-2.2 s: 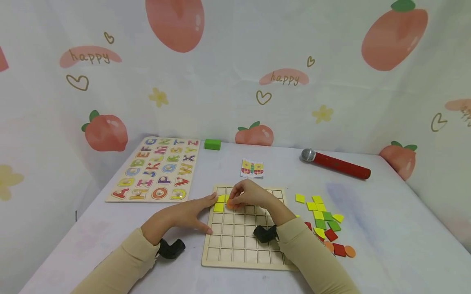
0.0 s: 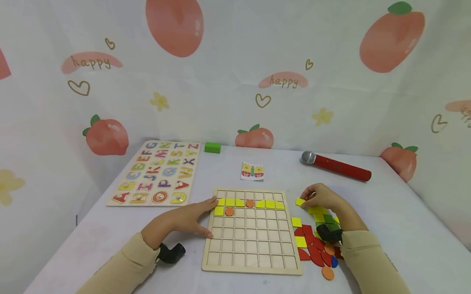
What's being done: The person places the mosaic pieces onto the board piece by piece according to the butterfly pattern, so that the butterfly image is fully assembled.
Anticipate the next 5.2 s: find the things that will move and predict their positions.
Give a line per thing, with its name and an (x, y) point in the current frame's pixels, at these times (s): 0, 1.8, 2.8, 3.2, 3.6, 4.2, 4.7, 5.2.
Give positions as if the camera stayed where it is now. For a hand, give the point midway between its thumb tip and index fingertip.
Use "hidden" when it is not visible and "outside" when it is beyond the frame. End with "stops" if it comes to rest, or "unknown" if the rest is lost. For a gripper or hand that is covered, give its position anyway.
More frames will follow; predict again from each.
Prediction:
yellow square mosaic piece: (300, 202) (240, 211) stops
right hand: (300, 204) (239, 209) (240, 209) (269, 202) (305, 206) (328, 217) (329, 222) (324, 212)

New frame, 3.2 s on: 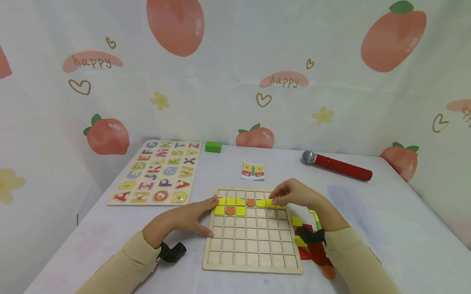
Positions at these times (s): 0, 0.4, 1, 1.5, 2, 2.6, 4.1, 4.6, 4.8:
green square mosaic piece: (329, 218) (329, 218) (329, 218) (329, 218) (328, 212) (291, 200) (252, 211) stops
right hand: (270, 202) (306, 205) (329, 217) (329, 221) (325, 211) (290, 199) (250, 211) (272, 200) (285, 194)

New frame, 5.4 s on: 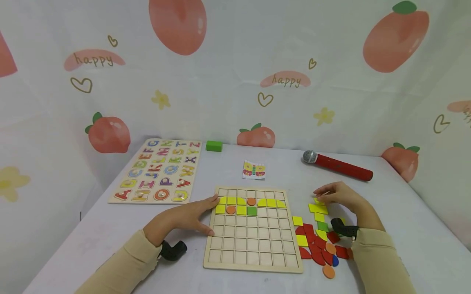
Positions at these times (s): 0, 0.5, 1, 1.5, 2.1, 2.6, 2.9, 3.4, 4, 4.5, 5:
yellow square mosaic piece: (319, 201) (318, 201) (320, 202) (317, 198) (286, 198) (264, 209) stops
right hand: (313, 197) (317, 202) (317, 203) (313, 196) (284, 197) (263, 207) (262, 210) (269, 208) (308, 226) (344, 249) (350, 255)

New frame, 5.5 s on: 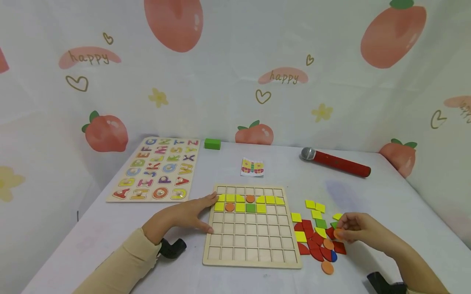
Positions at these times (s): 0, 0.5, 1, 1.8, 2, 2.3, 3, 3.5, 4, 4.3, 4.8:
orange round mosaic piece: (339, 234) (299, 210) (272, 208) stops
yellow square mosaic piece: (297, 217) (297, 217) (297, 217) (297, 217) (297, 217) (296, 217) (285, 208) stops
right hand: (335, 234) (296, 211) (271, 206) (284, 209) (292, 214) (293, 218) (284, 206) (282, 207) (302, 207) (314, 218) (320, 235)

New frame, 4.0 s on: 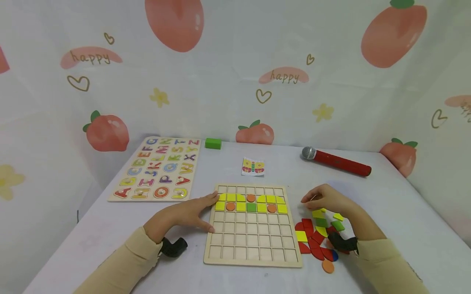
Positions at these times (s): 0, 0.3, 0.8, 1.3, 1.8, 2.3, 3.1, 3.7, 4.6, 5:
yellow quarter-circle mosaic piece: (322, 231) (322, 231) (321, 231) (322, 230) (297, 216) (252, 204) (219, 215) stops
right hand: (302, 206) (315, 217) (320, 235) (321, 234) (294, 217) (251, 204) (219, 214) (217, 218) (218, 217) (224, 213)

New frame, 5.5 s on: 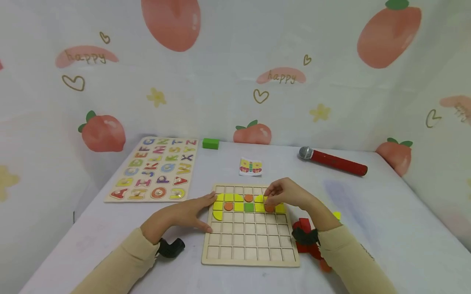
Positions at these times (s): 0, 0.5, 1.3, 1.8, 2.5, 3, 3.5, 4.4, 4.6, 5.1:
yellow square mosaic piece: (308, 202) (308, 202) (308, 203) (296, 199) (253, 200) (229, 213) stops
right hand: (263, 201) (296, 197) (306, 204) (294, 197) (251, 198) (227, 212) (226, 215) (252, 202) (267, 198) (302, 199)

